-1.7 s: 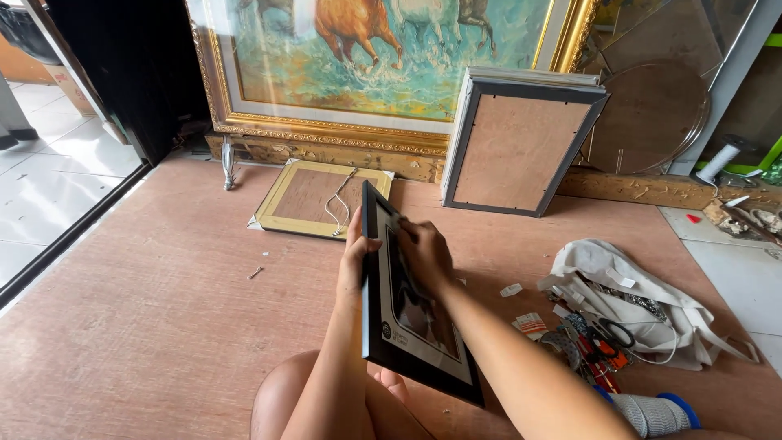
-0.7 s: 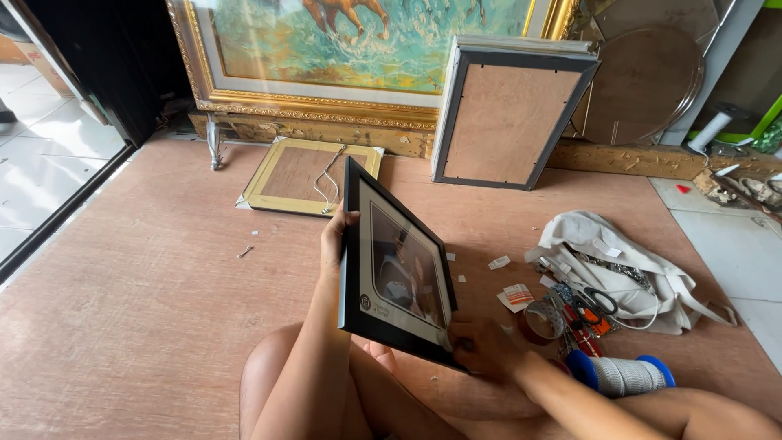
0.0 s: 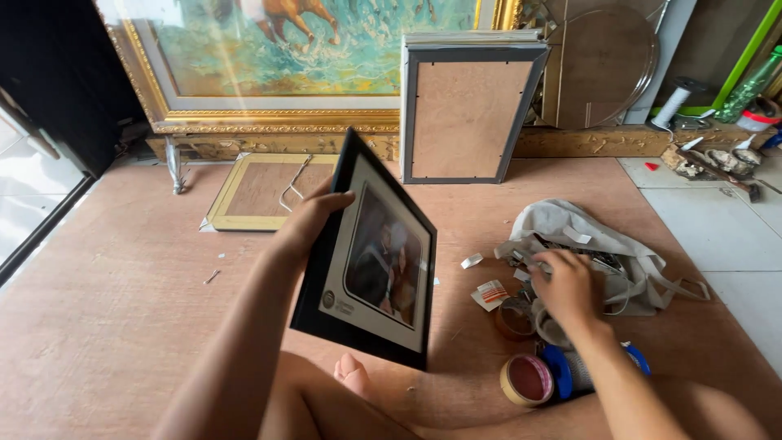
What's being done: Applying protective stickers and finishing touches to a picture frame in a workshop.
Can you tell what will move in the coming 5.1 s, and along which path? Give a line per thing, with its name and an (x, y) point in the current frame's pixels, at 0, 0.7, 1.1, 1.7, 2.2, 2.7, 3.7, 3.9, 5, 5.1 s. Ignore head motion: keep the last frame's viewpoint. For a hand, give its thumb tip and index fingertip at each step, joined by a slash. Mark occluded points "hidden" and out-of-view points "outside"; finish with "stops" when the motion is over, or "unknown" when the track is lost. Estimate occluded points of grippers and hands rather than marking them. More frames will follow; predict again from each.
black picture frame with graduation photo: (373, 257) (404, 250) (399, 255) (413, 264) (419, 271) (409, 273) stops
crumpled off-white wiping cloth: (550, 320) (612, 319) stops
white paper corner protector: hidden hidden (525, 253) (548, 247) (528, 224) (514, 225) (514, 222) stops
left hand: (363, 194)/(354, 170) (421, 209)/(451, 190) (473, 200)/(466, 192) (499, 183)/(462, 208) (525, 215)/(501, 207) (492, 220)/(499, 206) (508, 223)/(497, 208) (517, 225)/(495, 213) (519, 225)/(518, 212) (518, 224)/(515, 211)
right hand: (531, 265)/(533, 257) (496, 289)/(486, 290) (512, 261)/(522, 259) (554, 251)/(548, 240) (521, 234)/(538, 201) (514, 240)/(535, 224) (515, 245)/(526, 240) (512, 261)/(535, 230) (509, 235)/(505, 223) (512, 233)/(506, 224)

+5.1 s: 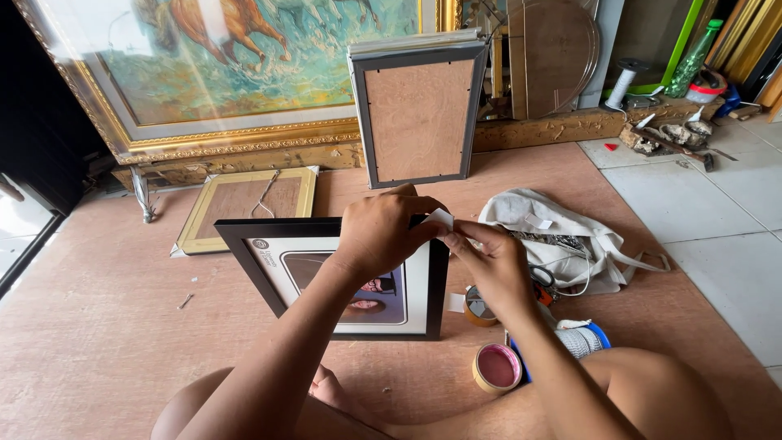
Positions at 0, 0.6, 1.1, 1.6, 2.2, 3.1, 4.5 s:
black picture frame with graduation photo: (341, 280) (335, 275) (335, 278) (327, 291) (302, 357) (304, 378) (322, 298)
white paper corner protector: (440, 220) (437, 218) (438, 222) (443, 252) hidden hidden (442, 274)
blue and metal stapler: hidden hidden hidden (518, 269) (476, 329) (459, 381) (521, 281)
left hand: (442, 225)/(440, 212) (436, 221)/(436, 205) (438, 228)/(439, 210) (443, 264)/(441, 243) (450, 359)/(451, 342) (444, 397)/(450, 386) (436, 275)/(420, 265)
right hand: (444, 233)/(441, 225) (522, 314)/(511, 295) (495, 284)/(495, 287) (518, 259)/(533, 256) (475, 351)/(451, 311) (466, 416)/(441, 362) (453, 265)/(453, 257)

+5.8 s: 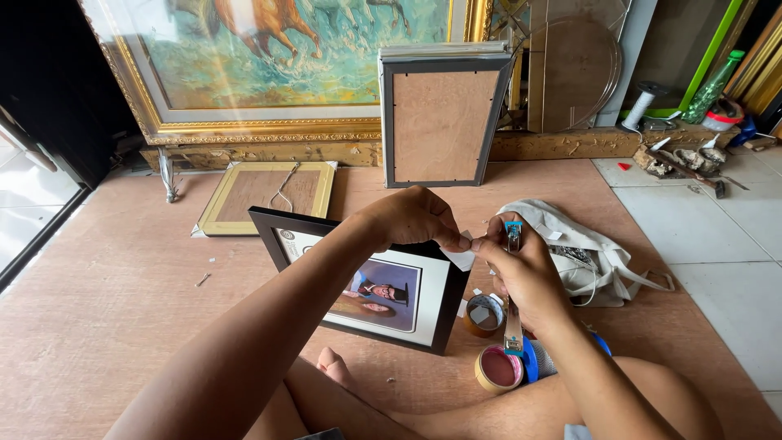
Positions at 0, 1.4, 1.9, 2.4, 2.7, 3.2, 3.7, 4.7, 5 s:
black picture frame with graduation photo: (364, 281) (357, 280) (354, 280) (341, 294) (325, 319) (320, 351) (322, 372) (326, 364) (357, 297)
white paper corner protector: (461, 255) (467, 257) (463, 263) (460, 289) (462, 330) (451, 386) (451, 423) (449, 409) (458, 283)
blue and metal stapler: (513, 287) (508, 306) (503, 259) (473, 269) (465, 296) (458, 354) (451, 398) (476, 395) (494, 322)
left hand: (468, 246)/(459, 241) (459, 250)/(454, 242) (459, 257)/(453, 249) (456, 287)/(449, 274) (452, 326)/(444, 313) (445, 390)/(439, 365) (442, 427)/(436, 397) (435, 409)/(424, 394) (316, 274)/(266, 262)
right hand: (472, 244)/(487, 236) (472, 270)/(471, 248) (490, 230)/(474, 223) (472, 271)/(450, 260) (454, 346)/(442, 265) (453, 396)/(429, 330) outside/(430, 384) (450, 420)/(446, 385) (469, 292)/(466, 279)

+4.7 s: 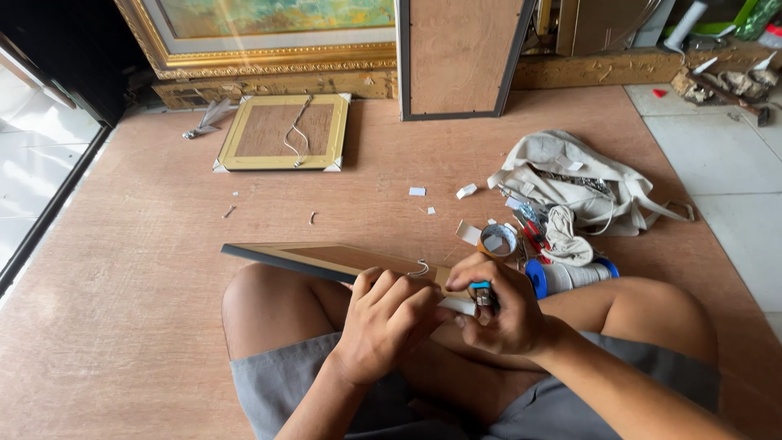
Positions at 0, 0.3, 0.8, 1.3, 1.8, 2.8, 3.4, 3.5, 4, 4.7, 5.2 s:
black picture frame with graduation photo: (347, 268) (373, 215) (406, 189) (333, 169) (352, 196) (355, 195) (354, 200) stops
white paper corner protector: (458, 306) (470, 202) (523, 154) (430, 207) (437, 230) (445, 235) (443, 238) stops
white paper corner protector: hidden hidden hidden hidden (487, 181) (463, 165) (457, 159) stops
blue and metal stapler: (483, 295) (504, 237) (534, 200) (474, 207) (513, 181) (477, 210) (481, 204) stops
left hand: (445, 306)/(435, 293) (335, 191)/(287, 178) (308, 140)/(306, 144) (410, 135)/(389, 128) (424, 164)/(405, 161) (452, 151)/(451, 142) (446, 157)/(448, 146) (449, 162)/(449, 147) (446, 167)/(444, 153) stops
right hand: (458, 314)/(456, 288) (480, 209)/(479, 198) (528, 157)/(529, 143) (472, 216)/(467, 204) (497, 181)/(501, 178) (467, 171)/(468, 173) (456, 171)/(474, 162) (456, 170)/(474, 162) (460, 169)/(473, 164) stops

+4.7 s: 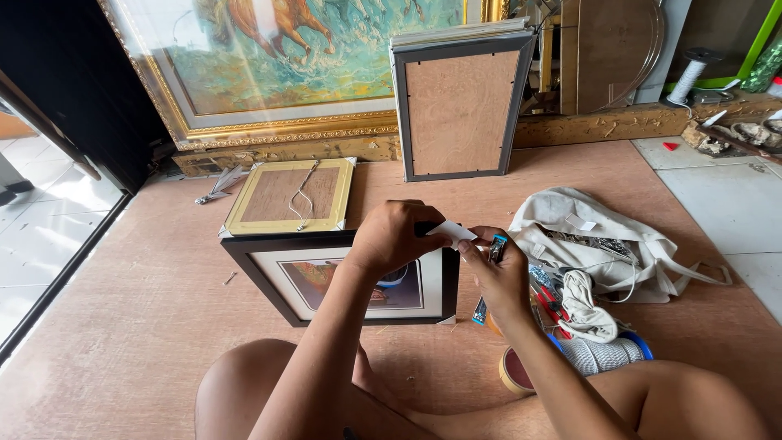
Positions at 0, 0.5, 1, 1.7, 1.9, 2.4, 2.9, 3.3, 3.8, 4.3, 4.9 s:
black picture frame with graduation photo: (349, 279) (348, 279) (344, 280) (344, 280) (345, 280) (346, 280) (346, 280) (347, 281) (346, 284) (342, 286) (338, 294)
white paper corner protector: (453, 231) (454, 233) (454, 234) (454, 238) (453, 238) (458, 236) (457, 235) (456, 235) (452, 235) (454, 241) (459, 267)
blue and metal stapler: (490, 279) (491, 279) (489, 281) (491, 279) (490, 279) (490, 279) (491, 278) (496, 278) (467, 273) (476, 292) (519, 302)
left hand: (444, 239)/(443, 225) (445, 238)/(443, 224) (446, 239)/(443, 224) (440, 258)/(450, 223) (437, 257)/(449, 223) (442, 240)/(447, 226) (446, 242)/(444, 227) (446, 241)/(440, 229) (453, 236)/(429, 240) (451, 250)/(450, 230) (455, 275)/(453, 260)
right hand: (463, 243)/(471, 233) (464, 245)/(473, 236) (463, 244)/(472, 235) (463, 244)/(476, 231) (462, 244)/(476, 232) (463, 243)/(477, 234) (465, 242)/(480, 233) (467, 247)/(482, 246) (448, 271)/(470, 235) (455, 254)/(457, 242) (486, 267)/(480, 258)

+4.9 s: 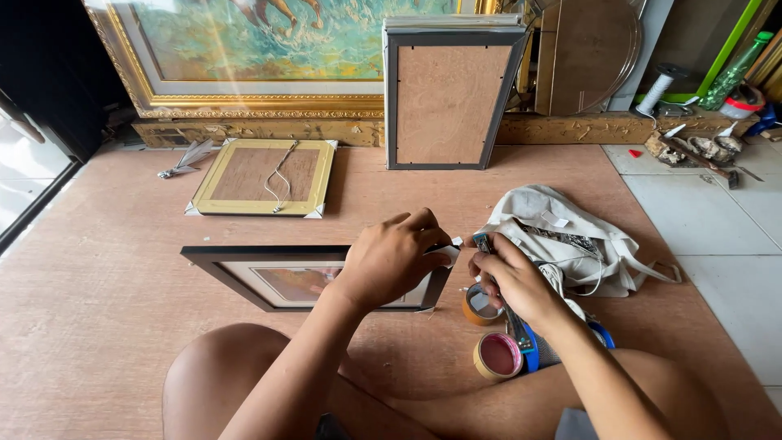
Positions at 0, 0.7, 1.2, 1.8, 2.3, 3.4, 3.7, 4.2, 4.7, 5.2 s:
black picture frame with graduation photo: (324, 277) (315, 323) (314, 324) (311, 325) (313, 277) (334, 264) (333, 262) (329, 263) (314, 276) (301, 313)
white paper corner protector: (448, 254) hidden hidden hidden (442, 274) (438, 241) (436, 237) (440, 237) (439, 265) (438, 334)
blue and metal stapler: (503, 291) (462, 308) (453, 329) (452, 334) (491, 274) (482, 267) (468, 243) (460, 237) (491, 277) (441, 312)
left hand: (445, 263)/(443, 247) (443, 332)/(449, 320) (436, 349)/(443, 338) (436, 350)/(444, 335) (427, 279)/(423, 265) (441, 235)/(437, 225) (438, 232)/(438, 222) (440, 233)/(435, 222) (436, 267)/(431, 254) (431, 339)/(425, 320)
right hand: (474, 256)/(467, 247) (463, 343)/(450, 295) (458, 364)/(447, 322) (448, 359)/(446, 323) (454, 266)/(447, 261) (444, 230)/(454, 230) (447, 234)/(442, 222) (440, 233)/(436, 227) (474, 239)/(460, 254) (439, 352)/(428, 307)

